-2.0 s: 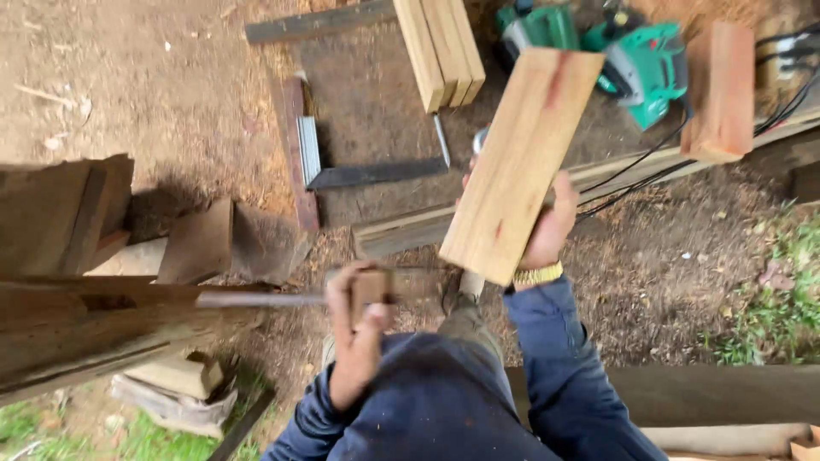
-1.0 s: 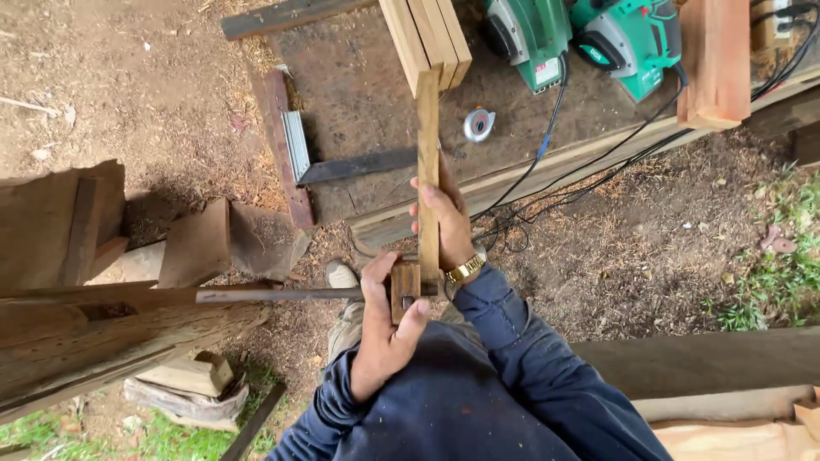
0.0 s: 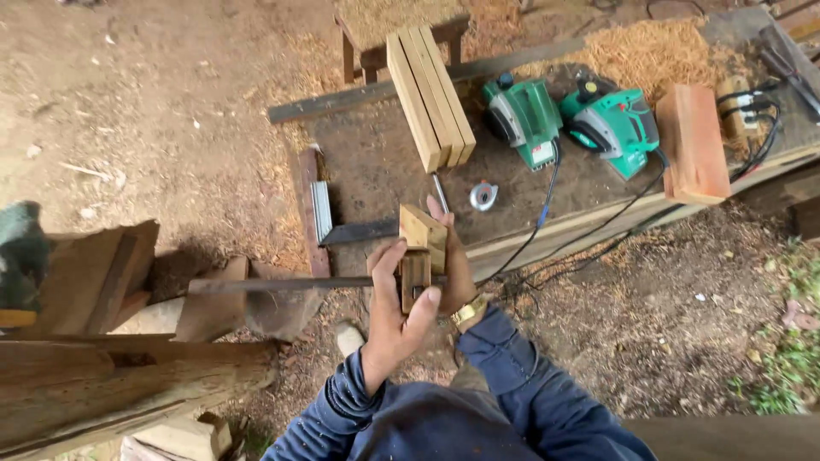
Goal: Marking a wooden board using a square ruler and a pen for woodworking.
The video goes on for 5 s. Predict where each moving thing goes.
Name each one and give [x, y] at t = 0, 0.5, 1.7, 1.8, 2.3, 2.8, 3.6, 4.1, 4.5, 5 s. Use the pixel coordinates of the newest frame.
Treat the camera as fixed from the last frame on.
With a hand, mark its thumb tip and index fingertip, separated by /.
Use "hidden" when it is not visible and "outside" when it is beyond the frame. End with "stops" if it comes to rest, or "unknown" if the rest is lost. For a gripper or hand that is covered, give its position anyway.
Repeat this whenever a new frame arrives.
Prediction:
light wooden board with a red streak: [424, 234] [403, 218] [424, 321] [422, 321] [431, 311] [420, 320] [414, 246] [400, 235] [416, 215] [402, 183]
wooden marking gauge with a long dark stem: [372, 282] [341, 248] [356, 290] [350, 280] [347, 272] [338, 267] [335, 297] [354, 292] [331, 319] [350, 225]
left hand: [433, 292]/[403, 246] [399, 239]/[373, 207] [416, 290]/[377, 246] [410, 276]/[369, 234] [388, 261]/[381, 236] [400, 255]/[387, 249] [374, 290]/[355, 259] [398, 286]/[379, 261] [385, 311]/[365, 278] [399, 217]/[380, 190]
right hand: [455, 214]/[418, 202] [388, 253]/[407, 181] [435, 281]/[405, 247] [423, 287]/[401, 252] [424, 294]/[420, 247] [408, 306]/[414, 246] [417, 254]/[398, 264] [405, 242]/[395, 253] [428, 197]/[410, 218] [419, 221]/[419, 185]

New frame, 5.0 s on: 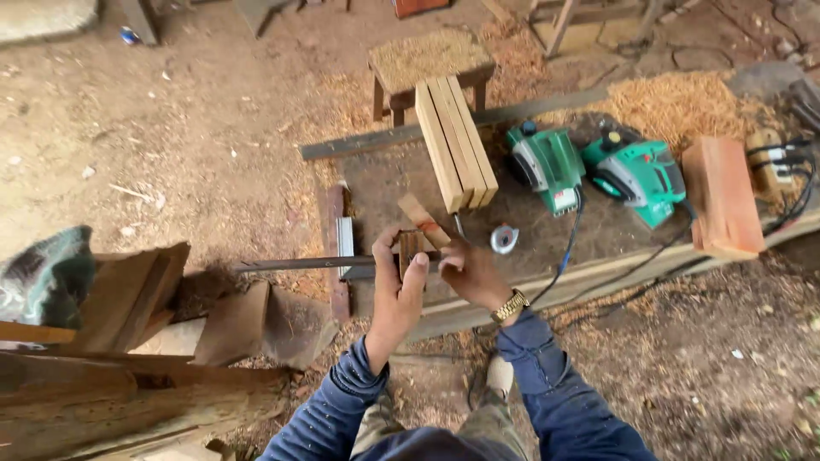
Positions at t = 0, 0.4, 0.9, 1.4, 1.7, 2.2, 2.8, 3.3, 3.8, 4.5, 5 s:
light wooden board with a red streak: [424, 222] [426, 221] [423, 223] [424, 244] [426, 239] [452, 246] [454, 359] [443, 372] [459, 344] [509, 342] [500, 332]
wooden marking gauge with a long dark stem: [372, 261] [367, 256] [367, 259] [338, 204] [362, 251] [314, 262] [379, 295] [367, 233] [371, 201] [400, 187] [394, 205]
left hand: [419, 257]/[403, 229] [413, 246]/[396, 224] [415, 248]/[396, 227] [376, 186]/[360, 169] [416, 245]/[387, 216] [347, 252]/[328, 223] [430, 297]/[400, 262] [426, 217]/[410, 215] [406, 233]/[394, 207] [403, 240]/[402, 205] [449, 254]/[459, 246]
right hand: [439, 259]/[441, 224] [416, 265]/[430, 181] [405, 244]/[427, 184] [416, 252]/[425, 205] [413, 254]/[425, 202] [433, 269]/[463, 203] [421, 324]/[432, 270] [423, 349]/[434, 281] [476, 334]/[466, 319] [548, 330]/[523, 325] [536, 335]/[519, 329]

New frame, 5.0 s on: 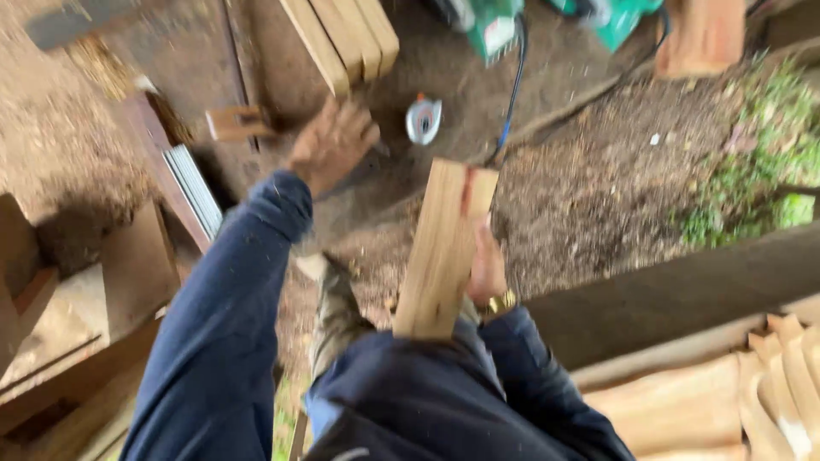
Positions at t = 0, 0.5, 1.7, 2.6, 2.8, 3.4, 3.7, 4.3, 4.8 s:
light wooden board with a red streak: [445, 250] [418, 229] [358, 214] [354, 216] [350, 209] [321, 229] stops
try square with a dark blade and silver handle: [205, 211] [205, 211] [191, 298] [152, 269] [142, 293] [247, 318] [282, 342] [347, 280] [340, 272]
slim grey pen: [379, 147] [325, 283] [223, 237] [219, 228] [228, 279] [313, 312] [272, 304] [275, 299] [275, 297]
left hand: [357, 143]/[368, 128] [352, 283]/[337, 273] [253, 234]/[230, 222] [234, 239]/[226, 207] [252, 278]/[234, 251] [349, 305]/[339, 301] [306, 288]/[314, 295] [304, 286]/[307, 286] [303, 284]/[305, 286]
right hand: [485, 225]/[464, 212] [480, 219]/[448, 197] [390, 231]/[379, 225] [396, 226]/[385, 222] [391, 223]/[380, 219] [363, 320]/[364, 316] [402, 294]/[385, 290] [443, 236]/[448, 232] [436, 228]/[441, 209]

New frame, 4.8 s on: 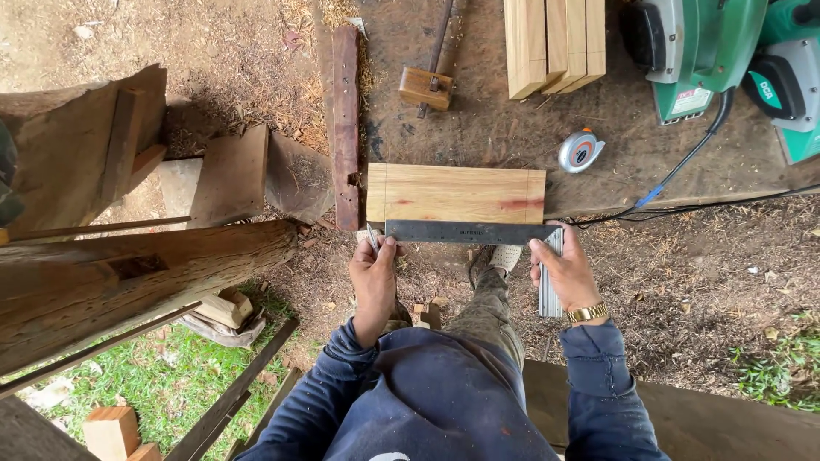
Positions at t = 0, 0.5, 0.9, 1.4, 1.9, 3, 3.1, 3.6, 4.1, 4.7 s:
slim grey pen: [373, 238] [373, 238] [340, 223] [358, 194] [332, 212] [412, 225] [410, 223] [401, 220] stops
left hand: [389, 240]/[389, 243] [386, 240]/[385, 241] [347, 231]/[354, 243] [361, 210]/[374, 195] [341, 205]/[339, 189] [429, 228]/[428, 229] [427, 227]/[427, 227] [418, 226]/[420, 225] stops
right hand: [534, 242]/[541, 228] [528, 243]/[536, 228] [525, 243]/[532, 232] [522, 244]/[529, 235] [526, 247]/[531, 242] [529, 252]/[535, 244] [526, 250]/[534, 248] [522, 252]/[528, 245] [521, 251]/[527, 244] [520, 250]/[528, 238]

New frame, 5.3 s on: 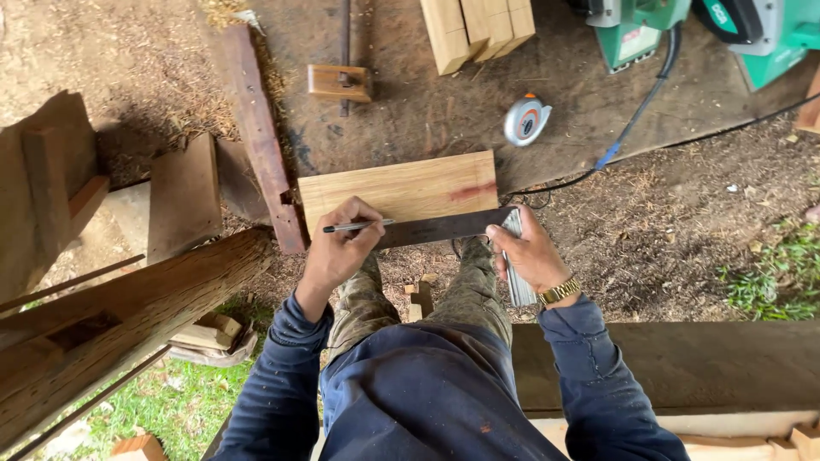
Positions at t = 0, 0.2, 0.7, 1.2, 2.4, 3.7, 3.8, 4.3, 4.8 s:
try square with a dark blade and silver handle: [446, 227] [450, 226] [450, 226] [451, 226] [452, 227] [514, 222] [512, 222] [502, 223] [500, 222]
slim grey pen: [357, 225] [362, 227] [366, 228] [366, 229] [366, 228] [340, 215] [341, 215] [333, 216] [331, 217]
left hand: [377, 229]/[377, 228] [382, 229]/[382, 228] [383, 231]/[385, 228] [383, 230]/[383, 229] [382, 231]/[383, 231] [361, 210]/[358, 212] [361, 210]/[359, 212] [354, 212]/[353, 213] [350, 212]/[351, 213]
right hand: [491, 229]/[498, 224] [492, 230]/[502, 225] [492, 228]/[501, 225] [493, 229]/[500, 223] [493, 230]/[500, 213] [555, 228]/[561, 215] [553, 227]/[561, 214] [544, 228]/[553, 216] [543, 226]/[554, 213]

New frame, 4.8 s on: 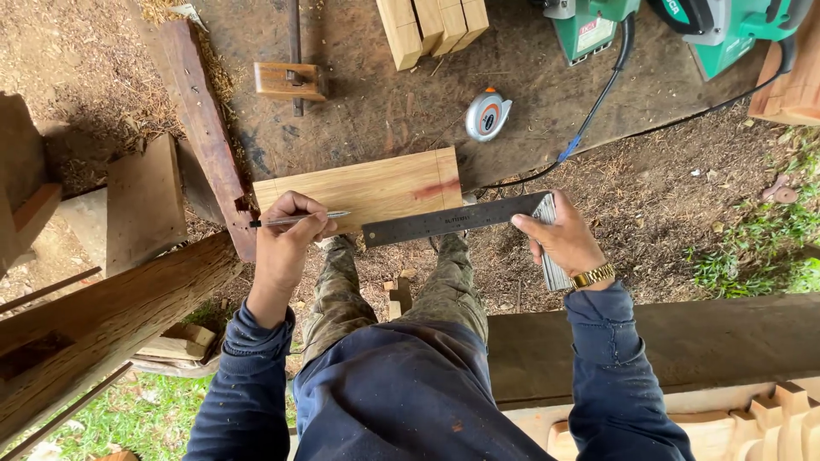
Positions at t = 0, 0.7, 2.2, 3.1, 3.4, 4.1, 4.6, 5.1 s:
try square with a dark blade and silver handle: [474, 215] [467, 216] [422, 229] [424, 227] [425, 227] [433, 224] stops
slim grey pen: [299, 219] [315, 305] [293, 255] [293, 253] [296, 254] [343, 224] stops
left hand: [319, 213]/[320, 214] [328, 283]/[339, 288] [314, 250]/[317, 248] [316, 249]/[318, 248] [300, 261]/[302, 275] [364, 224]/[367, 224] stops
right hand: [517, 218]/[527, 204] [510, 220]/[519, 208] [465, 230]/[476, 215] stops

